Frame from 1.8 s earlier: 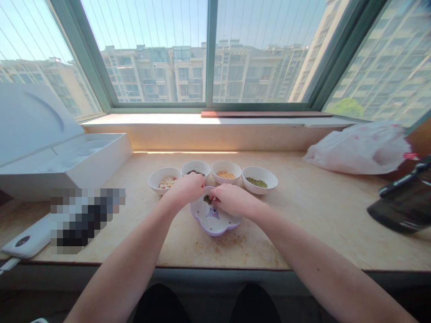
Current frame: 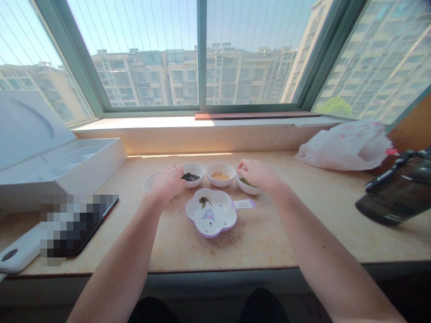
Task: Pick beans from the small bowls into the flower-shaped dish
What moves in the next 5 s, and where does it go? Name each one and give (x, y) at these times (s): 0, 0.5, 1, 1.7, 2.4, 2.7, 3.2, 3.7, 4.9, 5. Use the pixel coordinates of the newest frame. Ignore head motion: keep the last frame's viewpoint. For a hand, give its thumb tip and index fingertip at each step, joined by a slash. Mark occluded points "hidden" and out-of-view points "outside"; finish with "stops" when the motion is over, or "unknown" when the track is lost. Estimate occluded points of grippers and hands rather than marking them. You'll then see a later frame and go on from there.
left hand: (184, 179)/(183, 178) (206, 210)/(208, 212) (210, 223)/(209, 225) (188, 172)/(189, 174) (194, 175)/(193, 180) (203, 187)/(199, 195) (197, 199)/(199, 208) (197, 200)/(201, 206) (198, 177)/(197, 180) (194, 174)/(194, 176)
right hand: (240, 171)/(239, 173) (218, 187)/(217, 192) (230, 173)/(230, 177) (209, 203)/(211, 207) (204, 195)/(210, 200) (208, 184)/(217, 189) (236, 166)/(235, 169) (245, 174)/(244, 177) (214, 183)/(213, 187) (209, 195)/(207, 198)

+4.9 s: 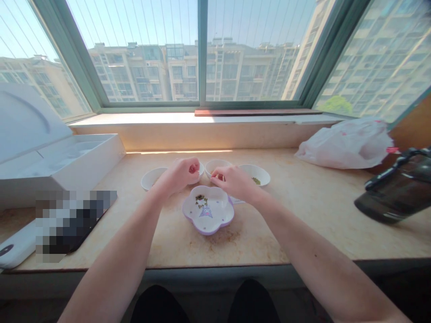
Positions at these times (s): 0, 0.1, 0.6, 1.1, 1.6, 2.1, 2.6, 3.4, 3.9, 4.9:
left hand: (197, 174)/(196, 177) (193, 171)/(193, 173) (185, 169)/(188, 168) (185, 171)/(188, 172) (204, 192)/(206, 198) (204, 203)/(206, 206) (203, 201)/(204, 206) (199, 192)/(201, 200) (198, 194)/(202, 201) (189, 173)/(189, 178)
right hand: (213, 180)/(212, 184) (207, 192)/(206, 196) (205, 202)/(205, 205) (195, 189)/(207, 197) (232, 161)/(232, 165) (246, 168)/(245, 169) (238, 171)/(238, 173) (231, 170)/(232, 171) (223, 176)/(222, 180) (206, 203)/(206, 204)

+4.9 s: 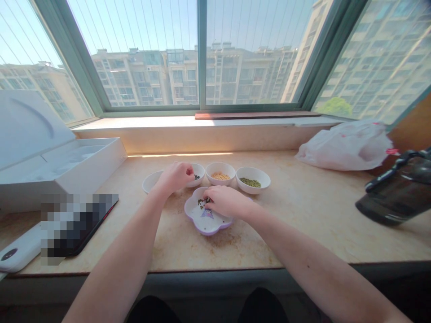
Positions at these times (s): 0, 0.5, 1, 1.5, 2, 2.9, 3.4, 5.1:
left hand: (190, 176)/(190, 181) (187, 175)/(188, 179) (187, 176)/(188, 181) (189, 171)/(190, 176) (205, 197)/(205, 204) (201, 199)/(203, 207) (204, 201)/(204, 205) (201, 182)/(202, 188)
right hand: (207, 206)/(207, 207) (204, 204)/(205, 206) (195, 193)/(209, 200) (216, 170)/(222, 178) (251, 171)/(251, 176) (218, 194)/(214, 200) (214, 200)/(215, 203) (249, 171)/(248, 175)

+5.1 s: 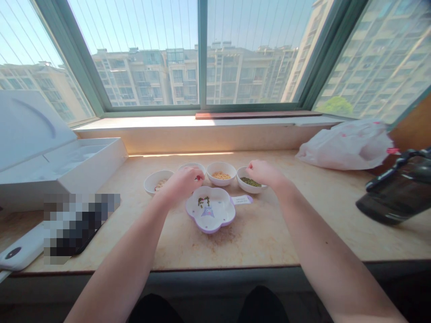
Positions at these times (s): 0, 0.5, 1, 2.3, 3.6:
left hand: (202, 181)/(203, 188) (203, 208)/(212, 208) (210, 202)/(211, 210) (219, 176)/(212, 174) (185, 183)/(187, 188)
right hand: (249, 171)/(248, 175) (243, 176)/(243, 180) (234, 178)/(244, 188) (213, 177)/(210, 177) (219, 182)/(219, 182)

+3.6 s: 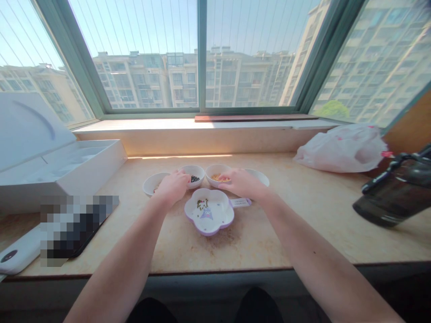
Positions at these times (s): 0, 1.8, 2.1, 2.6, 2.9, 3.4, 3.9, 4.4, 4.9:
purple and white flower-shaped dish: (209, 212) (212, 214) (220, 222) stops
white bowl of green mung beans: (254, 180) (247, 182) (234, 183) (219, 183) stops
white bowl of black beans: (192, 177) (175, 171) stops
white bowl of yellow beans: (219, 176) (202, 167) stops
left hand: (185, 185)/(187, 190) (201, 194)/(205, 199) (201, 201)/(203, 205) (200, 191)/(197, 197) (203, 193)/(203, 199) (205, 201)/(205, 205) (204, 201)/(207, 205) (208, 207)/(206, 212) (207, 224)/(212, 226)
right hand: (219, 185)/(218, 184) (250, 177)/(245, 174) (239, 175)/(234, 174) (228, 171)/(225, 171) (227, 218)/(227, 221) (234, 237)/(230, 239) (232, 238)/(234, 240) (217, 179)/(220, 182) (225, 173)/(223, 175)

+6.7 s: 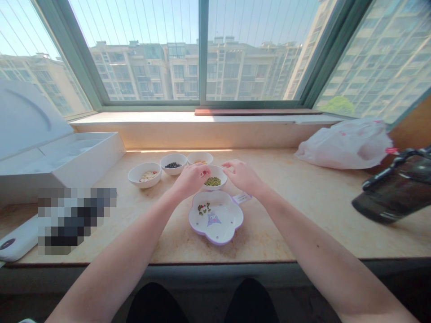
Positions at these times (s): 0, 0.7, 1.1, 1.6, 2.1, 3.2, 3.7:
left hand: (208, 174)/(210, 179) (200, 171)/(204, 173) (201, 172)/(204, 174) (202, 173)/(205, 175) (202, 173)/(205, 175) (206, 200)/(204, 203) (208, 201)/(207, 210)
right hand: (224, 170)/(220, 169) (207, 215)/(205, 215) (206, 214)/(204, 213) (209, 212)/(206, 217) (210, 212)/(209, 217) (216, 168)/(215, 171) (215, 173)/(214, 175)

